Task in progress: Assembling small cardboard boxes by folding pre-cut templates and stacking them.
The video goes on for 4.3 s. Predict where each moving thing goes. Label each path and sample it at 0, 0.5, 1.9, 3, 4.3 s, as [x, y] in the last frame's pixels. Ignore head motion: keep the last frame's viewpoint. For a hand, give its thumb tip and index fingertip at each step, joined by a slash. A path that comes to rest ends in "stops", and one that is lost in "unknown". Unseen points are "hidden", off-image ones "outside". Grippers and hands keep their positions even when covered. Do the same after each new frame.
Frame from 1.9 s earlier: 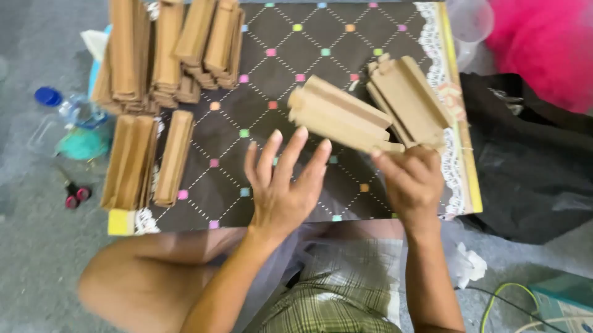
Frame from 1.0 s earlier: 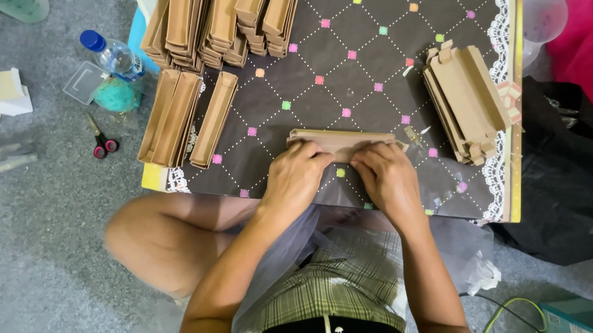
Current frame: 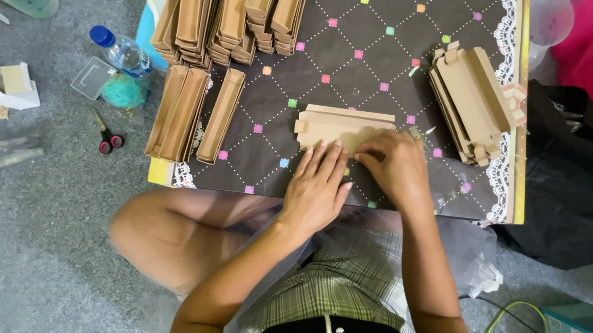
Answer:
left hand: [351, 183]/[347, 151] [345, 180]/[345, 151] [317, 160]/[310, 138] [321, 145]/[326, 139] [332, 116]/[333, 125]
right hand: [357, 157]/[360, 152] [356, 172]/[349, 155] [352, 161]/[355, 152] [366, 149]/[366, 141] [369, 125]/[361, 131]

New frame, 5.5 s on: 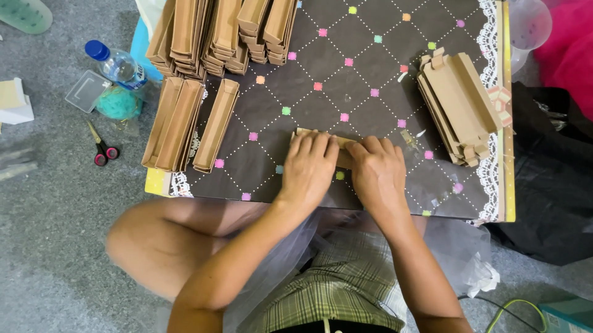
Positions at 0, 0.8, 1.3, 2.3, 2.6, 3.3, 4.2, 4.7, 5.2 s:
left hand: [329, 145]/[334, 140] [334, 173]/[339, 138] [326, 166]/[334, 142] [328, 154]/[325, 151] [327, 156]/[328, 146] [332, 169]/[323, 161] [334, 144]/[336, 105] [334, 146]/[334, 111] [333, 147]/[333, 113]
right hand: [355, 151]/[350, 150] [342, 174]/[343, 149] [348, 160]/[350, 156] [347, 155]/[349, 151] [346, 164]/[347, 156] [349, 145]/[349, 130] [342, 130]/[340, 110] [342, 129]/[342, 106] [347, 116]/[340, 113]

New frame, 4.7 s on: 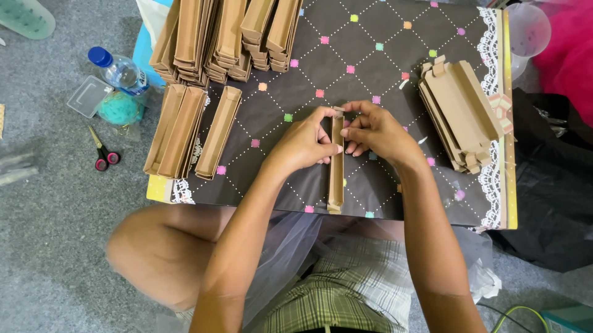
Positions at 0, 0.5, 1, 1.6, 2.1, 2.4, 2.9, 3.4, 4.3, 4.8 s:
brown cardboard box template: [336, 161] [336, 163] [338, 164] [336, 164] [342, 167] [356, 152] [335, 142] [338, 151] [339, 156] [339, 159]
left hand: [336, 152]/[336, 117] [335, 153]/[335, 119] [333, 154]/[335, 119] [334, 154]/[335, 120] [333, 153]/[333, 119] [318, 153]/[325, 112] [317, 180]/[321, 148] [335, 156]/[333, 125] [337, 150]/[329, 115] [337, 153]/[334, 118]
right hand: [344, 135]/[343, 112] [348, 122]/[342, 119] [342, 122]/[341, 120] [341, 123]/[341, 121] [329, 138]/[339, 116] [329, 151]/[329, 132] [351, 136]/[361, 131] [345, 134]/[350, 115] [344, 127]/[342, 113] [336, 123]/[341, 119]

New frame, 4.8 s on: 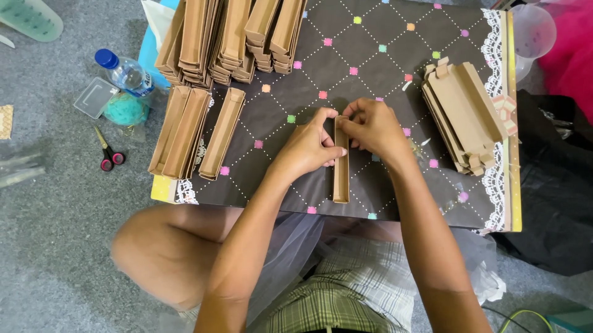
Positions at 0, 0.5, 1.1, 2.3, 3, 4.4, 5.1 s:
brown cardboard box template: [341, 160] [341, 160] [355, 162] [345, 146] [337, 125] [348, 151] [356, 135]
left hand: [339, 154]/[336, 119] [338, 153]/[336, 118] [327, 143]/[333, 122] [331, 152]/[331, 149] [339, 163]/[340, 153] [326, 153]/[332, 152] [341, 174]/[340, 167]
right hand: [338, 124]/[343, 120] [343, 121]/[341, 117] [337, 141]/[343, 112] [352, 155]/[357, 153] [348, 173]/[349, 170] [363, 165]/[363, 158] [345, 188]/[347, 177]

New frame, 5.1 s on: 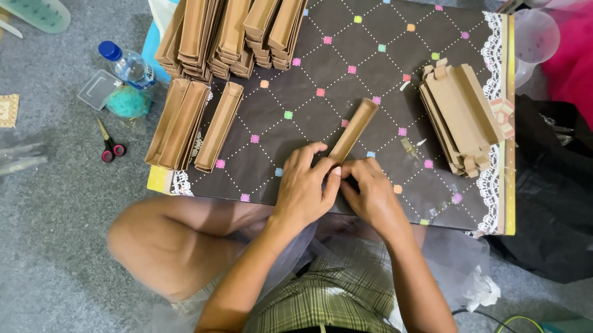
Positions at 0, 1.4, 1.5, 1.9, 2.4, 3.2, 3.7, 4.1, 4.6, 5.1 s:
brown cardboard box template: [352, 134] [301, 155] [269, 137] [217, 121] stops
brown cardboard box template: [462, 114] [462, 114] [462, 114] [462, 114] [462, 114] [460, 107] [353, 133] [347, 138] [350, 145] [349, 145]
left hand: [336, 171]/[335, 165] [261, 187]/[269, 183] [234, 186]/[239, 180] [202, 165]/[200, 156] [285, 162]/[284, 150] [425, 137]/[432, 130] [351, 166]/[349, 140] [330, 164]/[312, 132] [322, 170]/[323, 162] [325, 153]/[320, 158]
right hand: [340, 186]/[341, 175] [354, 174]/[361, 142] [356, 171]/[366, 137] [357, 168]/[363, 146] [404, 140]/[407, 128] [456, 137]/[460, 134] [365, 165]/[367, 157] [368, 171]/[372, 164] [365, 174]/[365, 171] [365, 157]/[370, 158]

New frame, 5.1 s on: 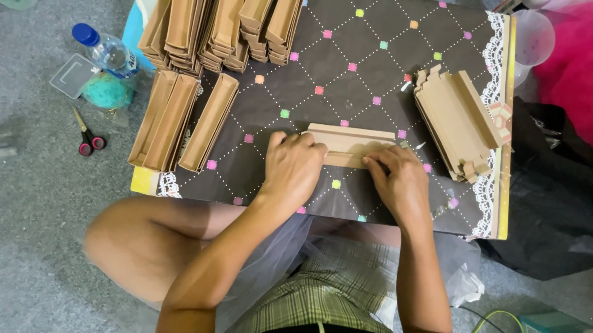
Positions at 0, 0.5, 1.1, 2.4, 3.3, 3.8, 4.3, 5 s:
left hand: [322, 154]/[317, 159] [331, 157]/[333, 155] [309, 152]/[323, 121] [323, 158]/[333, 145] [326, 150]/[329, 149] [328, 149]/[331, 149] [325, 153]/[327, 155] [337, 153]/[341, 151]
right hand: [364, 161]/[368, 161] [355, 162]/[354, 156] [374, 157]/[368, 138] [355, 166]/[361, 160] [363, 144]/[360, 141] [360, 153]/[361, 146] [344, 156]/[346, 151] [367, 159]/[369, 154]

